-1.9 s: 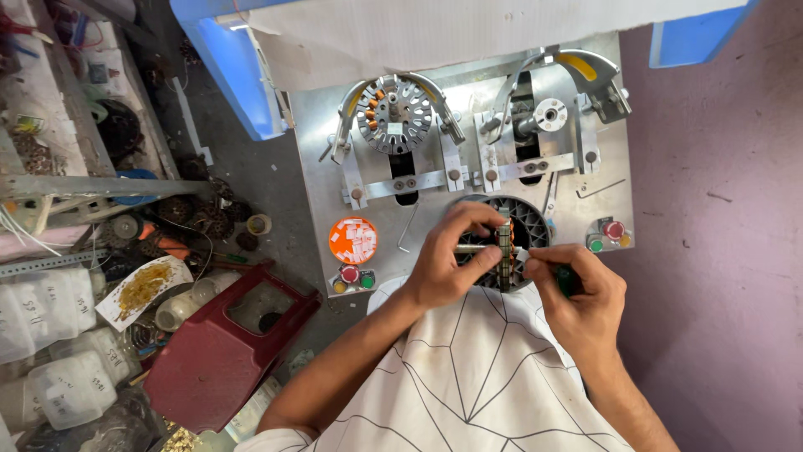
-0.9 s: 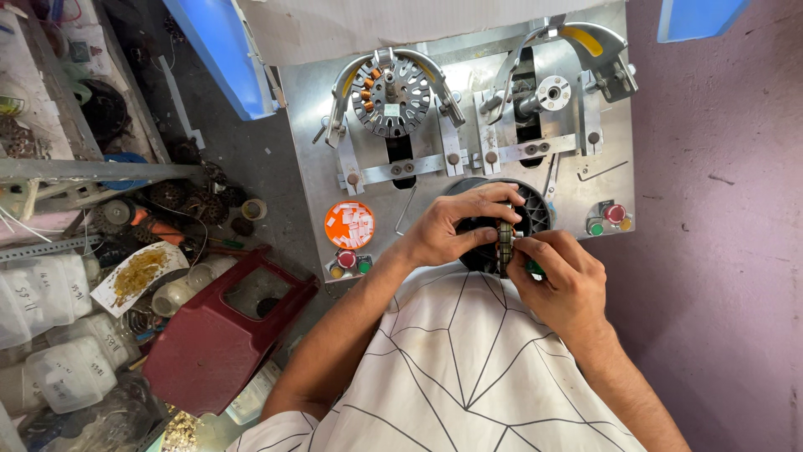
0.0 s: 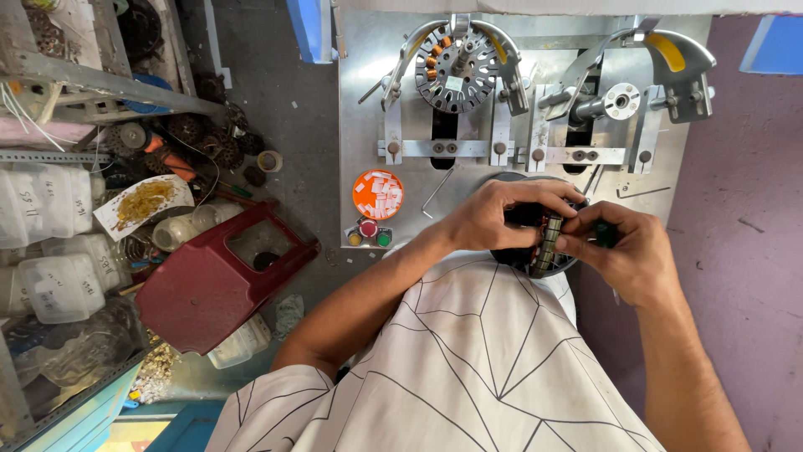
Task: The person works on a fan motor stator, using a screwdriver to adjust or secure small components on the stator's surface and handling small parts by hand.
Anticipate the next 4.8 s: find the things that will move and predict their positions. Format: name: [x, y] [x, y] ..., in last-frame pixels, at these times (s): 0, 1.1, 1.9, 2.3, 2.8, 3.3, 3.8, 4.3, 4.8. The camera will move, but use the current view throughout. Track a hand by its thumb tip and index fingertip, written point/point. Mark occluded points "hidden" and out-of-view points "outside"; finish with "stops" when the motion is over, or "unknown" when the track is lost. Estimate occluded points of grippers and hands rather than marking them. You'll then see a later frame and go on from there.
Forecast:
copper-wound stator with long steel shaft: [547, 241] [583, 234] [597, 245] [602, 235] [565, 234] [565, 234] [565, 234] [572, 236] [566, 242]
green-handled screwdriver: [605, 239] [616, 281] [656, 237] [614, 257] [672, 246] [619, 277] [620, 290] [624, 279] [600, 282]
small white insulation piece: hidden hidden hidden hidden hidden [424, 219] [572, 256] [581, 242] [574, 241]
left hand: [539, 241]/[568, 215] [541, 233]/[573, 201] [548, 235]/[578, 212] [549, 225]/[559, 193] [381, 189]/[374, 177] [417, 213]/[422, 202] [566, 260]/[561, 248] [545, 239]/[578, 200] [546, 248]/[578, 219]
right hand: [560, 245]/[569, 231] [588, 264]/[649, 300] [616, 237]/[682, 221] [600, 261]/[622, 258] [640, 234]/[668, 232] [597, 250]/[586, 223] [576, 265]/[583, 255] [588, 252]/[596, 245] [575, 250]/[587, 242]

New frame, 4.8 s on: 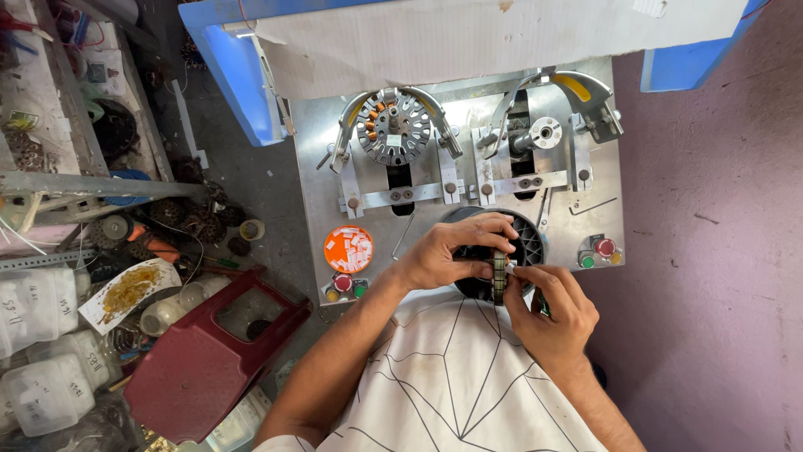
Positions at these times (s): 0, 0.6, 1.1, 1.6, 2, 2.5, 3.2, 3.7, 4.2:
green-handled screwdriver: [540, 303] [527, 297] [551, 264] [558, 269] [592, 276] [582, 288] [577, 284] [560, 255] [559, 309]
left hand: [490, 279]/[509, 249] [490, 270]/[508, 251] [489, 276]/[506, 248] [482, 273]/[499, 234] [506, 309]/[523, 235] [485, 278]/[518, 243] [482, 276]/[515, 240] [478, 275]/[510, 238] [495, 271]/[515, 239]
right hand: [515, 276]/[521, 269] [508, 281]/[509, 267] [509, 273]/[513, 261] [530, 270]/[538, 252] [595, 270]/[626, 258] [553, 286]/[621, 263] [546, 283]/[612, 265] [530, 264]/[585, 226] [532, 291]/[585, 313]

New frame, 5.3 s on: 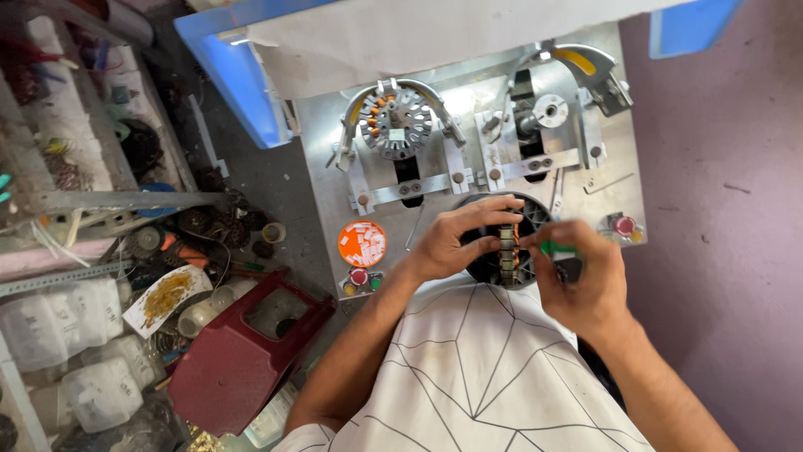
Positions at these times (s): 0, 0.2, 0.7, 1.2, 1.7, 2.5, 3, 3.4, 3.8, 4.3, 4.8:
copper-wound stator with long steel shaft: [508, 247] [492, 240] [492, 240] [492, 240] [492, 240] [495, 251] [494, 250] [491, 252] [489, 256] [468, 251] [480, 239]
green-handled screwdriver: [555, 249] [602, 270] [567, 257] [516, 282] [536, 288] [538, 273] [530, 269] [542, 251] [547, 241] [550, 247] [577, 259]
small white insulation piece: hidden hidden hidden [433, 258] [499, 279] [509, 247] [508, 244] hidden hidden hidden hidden
left hand: [504, 245]/[519, 217] [436, 224]/[427, 212] [331, 242]/[329, 235] [429, 265]/[426, 249] [489, 278]/[490, 272] [491, 254]/[504, 225] [489, 249]/[504, 225] [490, 249]/[504, 222] [490, 259]/[506, 226] [486, 259]/[496, 207] [492, 275]/[498, 211]
right hand: [536, 250]/[563, 231] [562, 263]/[586, 251] [544, 246]/[545, 230] [479, 281]/[477, 255] [509, 278]/[509, 272] [513, 253]/[518, 242] [511, 253]/[512, 244] [512, 256]/[514, 240] [511, 254]/[515, 242] [530, 252]/[531, 222] [546, 256]/[606, 241]

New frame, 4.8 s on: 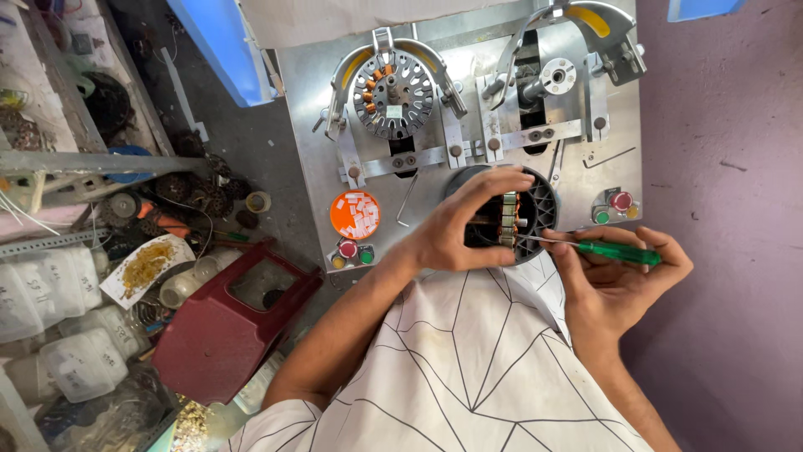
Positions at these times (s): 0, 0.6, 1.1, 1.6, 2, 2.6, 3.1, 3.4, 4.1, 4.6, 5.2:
green-handled screwdriver: [600, 249] [562, 272] [588, 231] [565, 261] [614, 234] [610, 238] [504, 256] [526, 265] [562, 272] [561, 267] [545, 265]
small white insulation piece: hidden hidden hidden hidden hidden hidden [432, 246] [475, 251] [517, 258] [526, 236] [523, 231]
left hand: [505, 259]/[521, 192] [502, 234]/[526, 203] [501, 234]/[522, 209] [463, 210]/[455, 188] [360, 224]/[354, 215] [355, 221]/[355, 211] [414, 253]/[419, 245] [470, 257]/[465, 244] [514, 260]/[510, 247] [496, 240]/[507, 196] [500, 242]/[522, 206]
right hand: [565, 243]/[635, 233] [536, 254]/[582, 261] [550, 231]/[612, 199] [542, 252]/[584, 236] [580, 230]/[647, 210] [584, 235]/[646, 207] [467, 260]/[466, 236] [483, 260]/[488, 244] [522, 263]/[527, 248] [529, 242]/[539, 234] [523, 241]/[529, 235]

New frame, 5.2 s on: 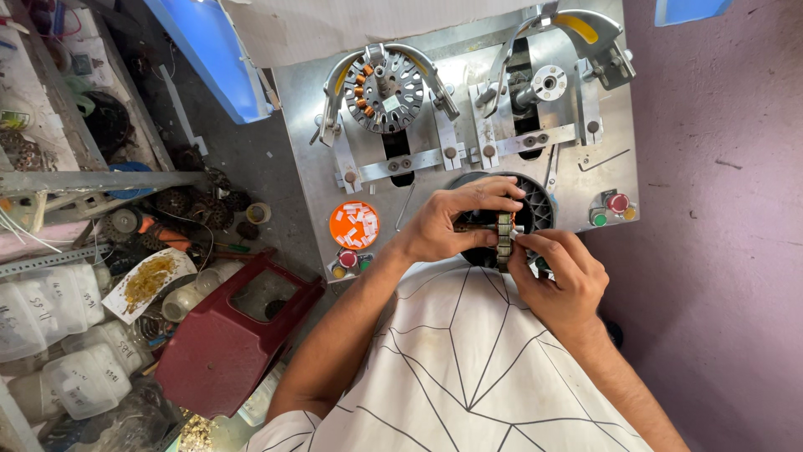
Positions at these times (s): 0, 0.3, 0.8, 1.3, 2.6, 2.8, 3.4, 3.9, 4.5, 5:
copper-wound stator with long steel shaft: [504, 236] [503, 237] [501, 238] [502, 239] [500, 242] [491, 246] [507, 231] [506, 240] [500, 241] [499, 232]
green-handled screwdriver: [541, 266] [535, 261] [533, 259] [537, 262] [551, 234] [555, 231] [587, 268] [548, 246] [572, 213] [677, 233]
left hand: [494, 244]/[514, 207] [498, 232]/[513, 209] [499, 234]/[513, 210] [500, 236]/[516, 212] [496, 245]/[511, 212] [488, 255]/[510, 200] [486, 240]/[518, 199] [491, 244]/[514, 212] [490, 238]/[508, 214] [408, 217]/[403, 203]
right hand: [517, 242]/[522, 236] [516, 246]/[520, 236] [513, 250]/[519, 239] [512, 250]/[518, 240] [520, 244]/[522, 229] [536, 238]/[546, 213] [551, 254]/[615, 264] [536, 246]/[570, 254] [545, 221]/[591, 195] [626, 222]/[698, 215]

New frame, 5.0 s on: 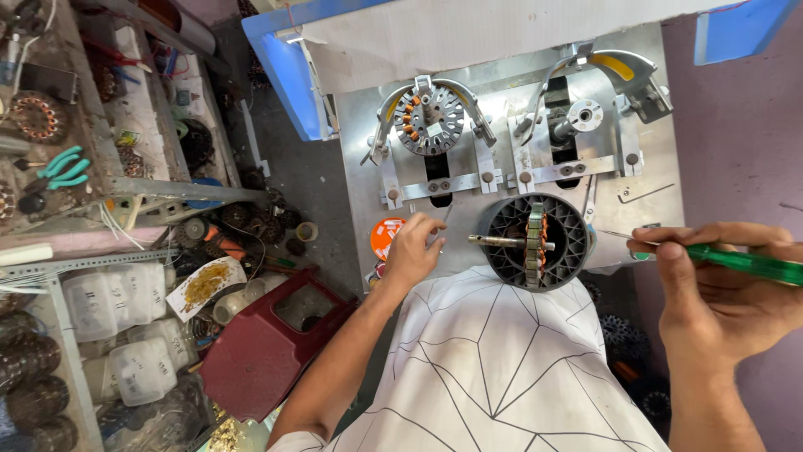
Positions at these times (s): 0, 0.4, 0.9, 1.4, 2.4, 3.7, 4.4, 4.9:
green-handled screwdriver: [715, 257] [621, 257] [574, 282] [577, 272] [579, 289] [595, 264] [567, 295] [564, 291]
small white insulation piece: hidden hidden [487, 237] [535, 255] [543, 257] [545, 258] [545, 261] hidden
left hand: [447, 238]/[443, 224] [417, 218]/[414, 213] [479, 238]/[478, 231] [526, 253]/[529, 246] [523, 259]/[549, 226] [529, 257]/[548, 230] [528, 258]/[543, 236] [528, 257]/[544, 236]
right hand: [662, 245]/[736, 241] [590, 250]/[650, 241] [540, 265]/[538, 248] [549, 250]/[548, 244] [550, 264]/[555, 255] [553, 263]/[556, 250] [543, 267]/[550, 263] [546, 268]/[548, 260]

